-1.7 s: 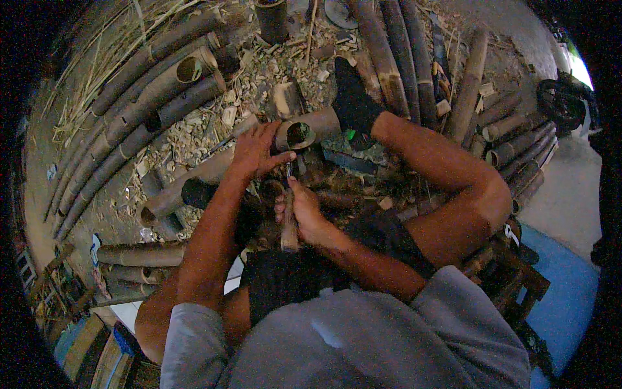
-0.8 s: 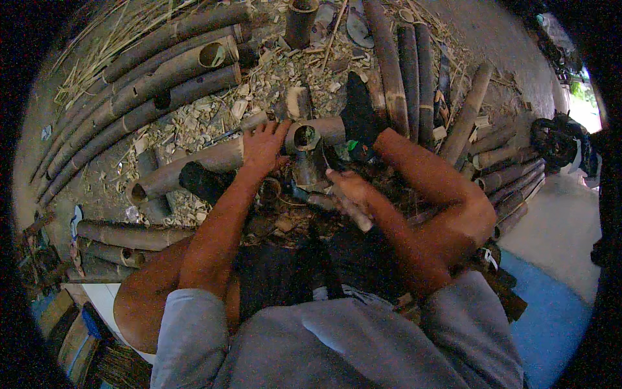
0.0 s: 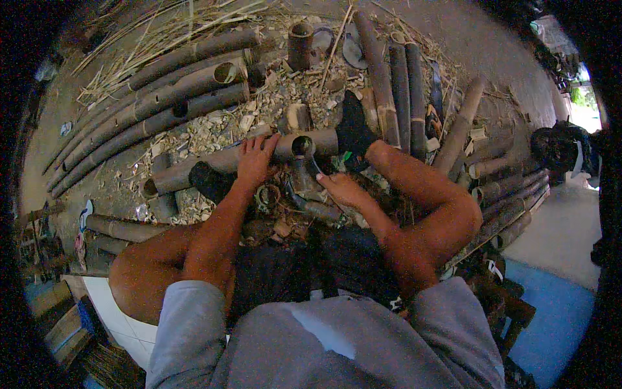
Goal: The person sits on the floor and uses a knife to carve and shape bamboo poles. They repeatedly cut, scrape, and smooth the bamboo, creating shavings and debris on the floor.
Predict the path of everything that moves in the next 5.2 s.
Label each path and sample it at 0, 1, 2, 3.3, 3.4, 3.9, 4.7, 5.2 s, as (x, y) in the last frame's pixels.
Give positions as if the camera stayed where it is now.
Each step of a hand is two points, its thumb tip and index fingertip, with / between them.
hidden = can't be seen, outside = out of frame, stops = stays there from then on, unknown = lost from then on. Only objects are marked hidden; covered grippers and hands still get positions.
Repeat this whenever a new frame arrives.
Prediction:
bamboo tube with a round side hole: (240, 158) (239, 159) (239, 160) (242, 153) (241, 151) (238, 151) (230, 138) (235, 152)
carving knife with a wooden handle: (326, 183) (304, 203) (301, 202) (460, 179) (524, 243) hidden hidden hidden
left hand: (273, 166)/(277, 132) (273, 170)/(274, 136) (275, 170)/(273, 135) (280, 156)/(275, 127) (279, 153)/(274, 124) (276, 154)/(269, 123) (272, 136)/(258, 109) (286, 131)/(266, 133)
right hand: (315, 177)/(326, 192) (300, 186)/(292, 190) (298, 180)/(291, 187) (395, 189)/(382, 192) (423, 209)/(413, 209) (390, 221)/(389, 219) (389, 214)/(391, 206) (370, 174)/(377, 164)

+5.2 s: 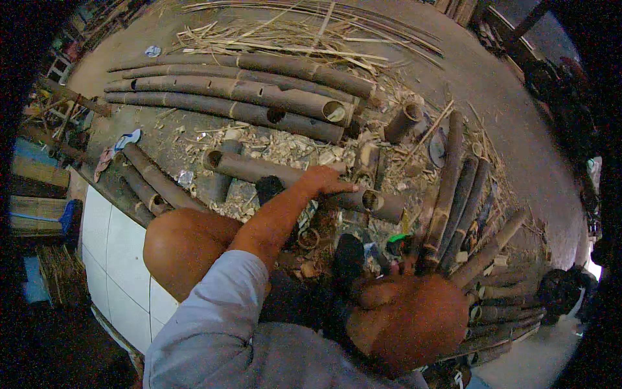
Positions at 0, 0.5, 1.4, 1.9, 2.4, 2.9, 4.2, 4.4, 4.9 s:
bamboo tube with a round side hole: (301, 181) (300, 185) (318, 170) (312, 186) (313, 179) (316, 173) (331, 183) (357, 182) (346, 173)
short thick bamboo log: (365, 180) (365, 180) (365, 180) (365, 180) (365, 180) (365, 180) (392, 196) (394, 189) (395, 200)
left hand: (356, 189)/(334, 179) (326, 207)/(329, 178) (322, 187)/(332, 154) (322, 176)/(319, 160) (317, 140)/(319, 122) (327, 192)/(342, 164) (314, 160)/(312, 142) (344, 178)/(355, 150) (338, 191)/(358, 162)
right hand: (404, 260)/(412, 253) (394, 196)/(397, 192) (400, 187)/(409, 190) (387, 207)/(391, 205) (383, 200)/(393, 197) (340, 224)/(367, 212) (365, 224)/(387, 218) (365, 220)/(386, 215) (443, 252)/(454, 250)

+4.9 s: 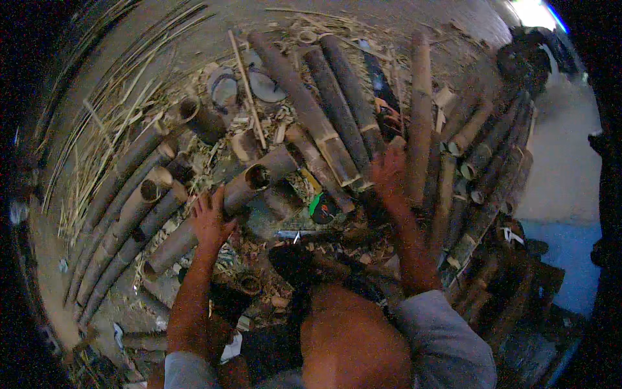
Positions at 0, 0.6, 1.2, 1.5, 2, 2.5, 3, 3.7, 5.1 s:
hand saw with an orange and black handle: (380, 92) (375, 94) (389, 134) (326, 188) (319, 212) (310, 205) (312, 208) (303, 184) (309, 204)
left hand: (235, 221)/(219, 186) (284, 185)/(269, 152) (287, 158)/(273, 149) (287, 157)/(273, 150) (284, 157)/(270, 149) (284, 159)/(272, 153) (295, 177)/(274, 152) (276, 150)/(273, 151) (281, 158)/(272, 148)
right hand: (376, 159)/(384, 147) (380, 120)/(392, 119) (412, 189)/(413, 169) (364, 252)/(367, 226) (357, 269)/(363, 239) (346, 262)/(350, 234) (351, 257)/(355, 229) (346, 237)/(351, 207) (345, 254)/(348, 224)

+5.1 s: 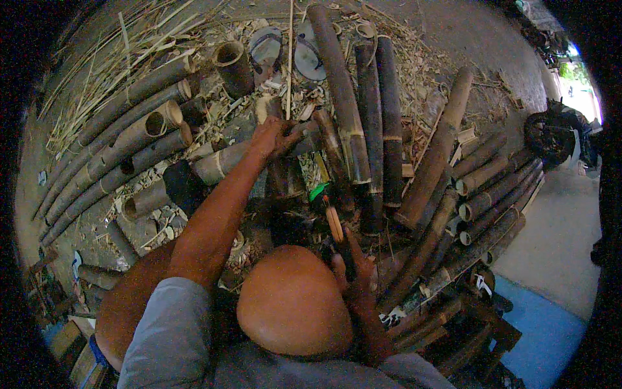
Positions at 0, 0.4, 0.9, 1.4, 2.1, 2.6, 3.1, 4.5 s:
hand saw with an orange and black handle: (326, 193) (321, 168) (323, 175) (327, 183) (317, 152) (308, 130) (310, 138) (308, 140)
left hand: (297, 135)/(291, 122) (299, 155)/(291, 119) (302, 155)/(290, 120) (298, 150)/(289, 119) (302, 152)/(290, 116) (300, 153)/(290, 120) (296, 152)/(288, 119) (283, 140)/(286, 114)
right hand: (335, 250)/(347, 222) (330, 226)/(342, 199) (333, 234)/(346, 210) (338, 245)/(350, 218) (327, 208)/(336, 182) (318, 191)/(327, 174) (324, 196)/(329, 176) (315, 188)/(328, 168)

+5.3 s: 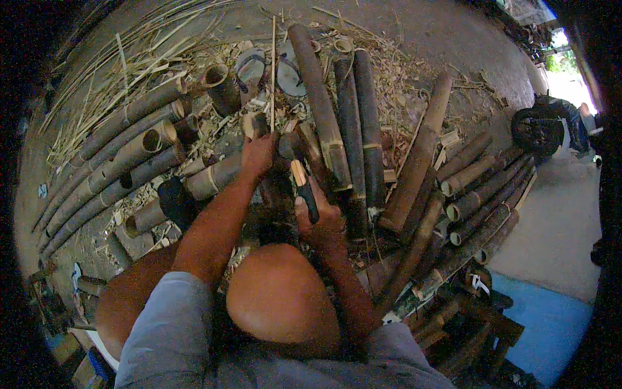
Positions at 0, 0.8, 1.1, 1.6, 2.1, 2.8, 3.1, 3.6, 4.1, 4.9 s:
hand saw with an orange and black handle: (294, 156) (315, 212) (306, 182) (310, 188) (300, 195) (304, 190) (311, 205) (311, 206) (316, 216) (289, 154)
right hand: (305, 209)/(314, 186) (328, 264)/(339, 238) (316, 230)/(324, 207) (319, 229)/(329, 205) (311, 247)/(318, 225) (321, 240)/(328, 217) (327, 263)/(333, 240) (321, 252)/(335, 228) (327, 261)/(336, 237) (306, 200)/(315, 179)

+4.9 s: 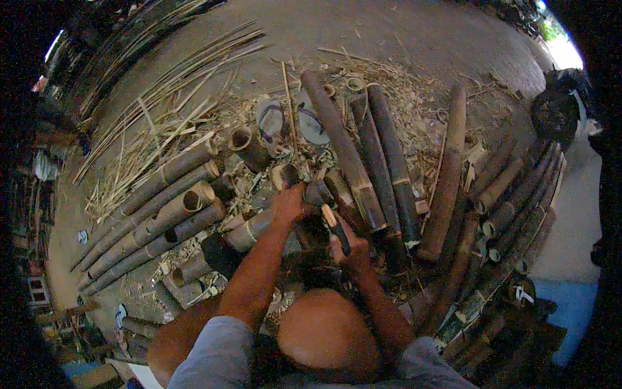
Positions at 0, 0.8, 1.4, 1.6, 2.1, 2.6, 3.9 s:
hand saw with an orange and black handle: (323, 202) (343, 256) (324, 218) (324, 209) (330, 215) (329, 214) (349, 256)
right hand: (344, 243)/(350, 222) (358, 281)/(367, 261) (339, 263)/(347, 243) (334, 249)/(341, 228) (348, 267)/(356, 244) (345, 259)/(352, 235) (367, 307)/(374, 282)

